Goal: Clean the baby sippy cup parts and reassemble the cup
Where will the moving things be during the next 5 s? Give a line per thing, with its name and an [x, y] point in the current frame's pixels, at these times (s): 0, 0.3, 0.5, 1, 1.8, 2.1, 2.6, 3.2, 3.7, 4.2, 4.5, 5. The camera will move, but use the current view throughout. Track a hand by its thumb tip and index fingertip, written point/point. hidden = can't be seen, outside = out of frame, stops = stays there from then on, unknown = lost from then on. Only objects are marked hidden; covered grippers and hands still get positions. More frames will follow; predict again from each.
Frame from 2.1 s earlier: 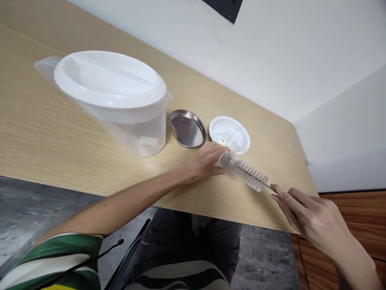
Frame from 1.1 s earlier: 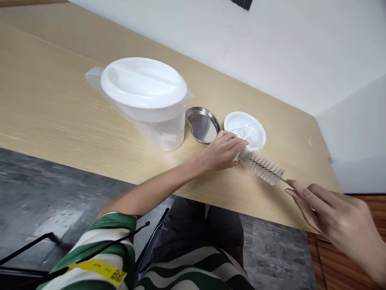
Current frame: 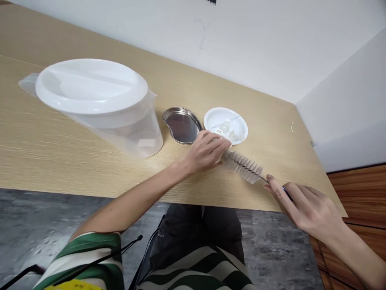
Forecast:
bottle brush with blue handle: [259, 176] [256, 177] [259, 177] [260, 181] [259, 182] [261, 174] [269, 160] [259, 159] [255, 163] [254, 162] [255, 162] [271, 159]
clear sippy cup with white handles: [223, 148] [224, 149] [222, 144] [227, 150] [228, 151] [215, 139] [218, 147] [226, 162] [227, 166] [223, 160] [223, 159] [222, 157]
left hand: [224, 155]/[230, 147] [224, 156]/[231, 148] [222, 151]/[229, 146] [223, 154]/[232, 150] [226, 159]/[233, 153] [215, 146]/[221, 136] [225, 153]/[227, 139] [230, 171]/[236, 157] [230, 173]/[235, 159] [227, 167]/[231, 155] [226, 166]/[230, 153] [225, 165]/[228, 151]
right hand: [278, 190]/[267, 180] [271, 193]/[261, 181] [273, 196]/[265, 183] [273, 196]/[264, 190] [273, 200]/[264, 186] [275, 192]/[266, 179] [279, 174]/[276, 170] [264, 170]/[264, 169] [257, 173]/[256, 171] [257, 172]/[254, 169] [258, 173]/[255, 170] [272, 170]/[272, 169]

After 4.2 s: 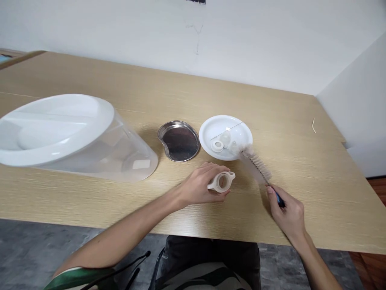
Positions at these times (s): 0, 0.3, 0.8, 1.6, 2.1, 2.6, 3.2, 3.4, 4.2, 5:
bottle brush with blue handle: [264, 177] [265, 177] [286, 173] [266, 169] [264, 175] stops
clear sippy cup with white handles: [222, 181] [221, 180] [221, 177] [221, 170] [220, 172] [222, 171] [220, 172] [221, 171] [214, 129] [222, 117]
left hand: [226, 190]/[231, 174] [226, 190]/[230, 173] [225, 187]/[227, 169] [231, 185]/[228, 161] [229, 191]/[222, 167] [229, 191]/[223, 166] [228, 196]/[222, 161] [225, 194]/[220, 158] [223, 148]/[213, 117] [230, 121]/[229, 124]
right hand: [268, 192]/[265, 186] [269, 193]/[266, 187] [288, 189]/[289, 185] [264, 179]/[272, 168] [257, 163]/[262, 151] [238, 148]/[240, 140] [238, 144]/[245, 139] [278, 115]/[280, 117] [293, 137]/[292, 140] [288, 135]/[284, 137]

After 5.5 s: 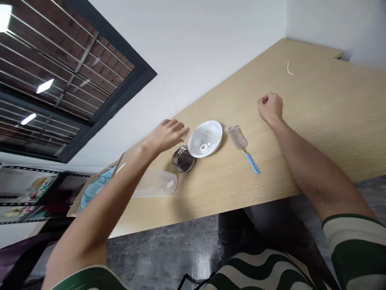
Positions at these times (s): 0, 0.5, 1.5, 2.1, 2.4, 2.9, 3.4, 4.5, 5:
clear sippy cup with white handles: [177, 135] [155, 136] [210, 166] stops
clear weighted straw insert: [213, 139] [213, 139] [213, 139] [216, 134] [209, 128] [180, 146] [197, 142] [194, 151] [195, 153]
left hand: [180, 136]/[186, 130] [169, 146]/[148, 129] [198, 172]/[189, 156] [218, 144]/[219, 129] [211, 133]/[209, 126] [177, 153]/[177, 136] [187, 145]/[187, 136] [190, 160]/[198, 145] [191, 161]/[201, 148]
right hand: [261, 99]/[260, 102] [263, 99]/[262, 102] [262, 100]/[262, 103] [261, 100]/[260, 103] [261, 99]/[261, 103] [262, 99]/[262, 103] [260, 100]/[261, 103] [257, 103]/[259, 106] [254, 105]/[257, 108]

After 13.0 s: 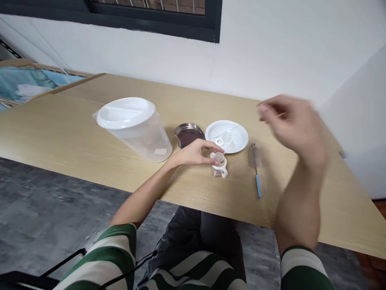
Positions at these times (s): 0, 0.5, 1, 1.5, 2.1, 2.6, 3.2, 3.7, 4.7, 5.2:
white screw ring: [220, 143] [220, 143] [220, 143] [220, 137] [213, 125] [215, 133] [213, 132] [215, 131] [212, 129] [211, 130]
clear silicone nipple: [227, 137] [227, 137] hidden hidden [235, 135] [229, 134] [216, 131] [217, 128] [212, 128] [211, 130]
left hand: [220, 165]/[224, 155] [219, 165]/[222, 155] [222, 165]/[225, 155] [209, 141]/[210, 137] [221, 132]/[215, 123] [219, 142]/[212, 127] [218, 139]/[213, 127] [218, 139]/[214, 126] [218, 137]/[213, 123] [214, 135]/[209, 125]
right hand: [260, 115]/[256, 116] [229, 146]/[233, 141] [223, 142]/[224, 132] [218, 142]/[222, 134] [228, 136]/[231, 129] [229, 134]/[232, 132] [215, 137]/[217, 125] [216, 135]/[215, 115] [211, 134]/[207, 130] [213, 135]/[215, 129]

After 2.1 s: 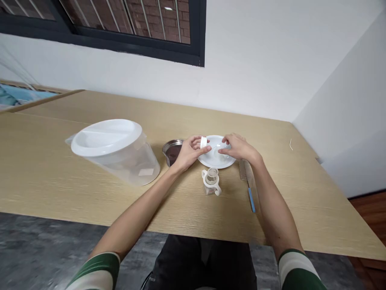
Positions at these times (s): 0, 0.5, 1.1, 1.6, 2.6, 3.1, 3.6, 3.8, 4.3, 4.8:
clear silicone nipple: [226, 151] [220, 150] [207, 148] [207, 146] [203, 146] stops
left hand: [212, 150]/[206, 140] [211, 158]/[203, 144] [209, 156]/[204, 144] [210, 156]/[205, 143] [209, 155]/[204, 141] [206, 153]/[200, 143] [206, 155]/[202, 144] [205, 153]/[203, 143] [208, 157]/[203, 141] [209, 158]/[201, 139]
right hand: [218, 152]/[221, 144] [220, 150]/[223, 147] [207, 155]/[208, 142] [207, 153]/[205, 133] [202, 153]/[198, 148] [204, 152]/[206, 147] [199, 154]/[209, 148] [201, 152]/[210, 149] [198, 153]/[211, 149] [194, 148]/[207, 149]

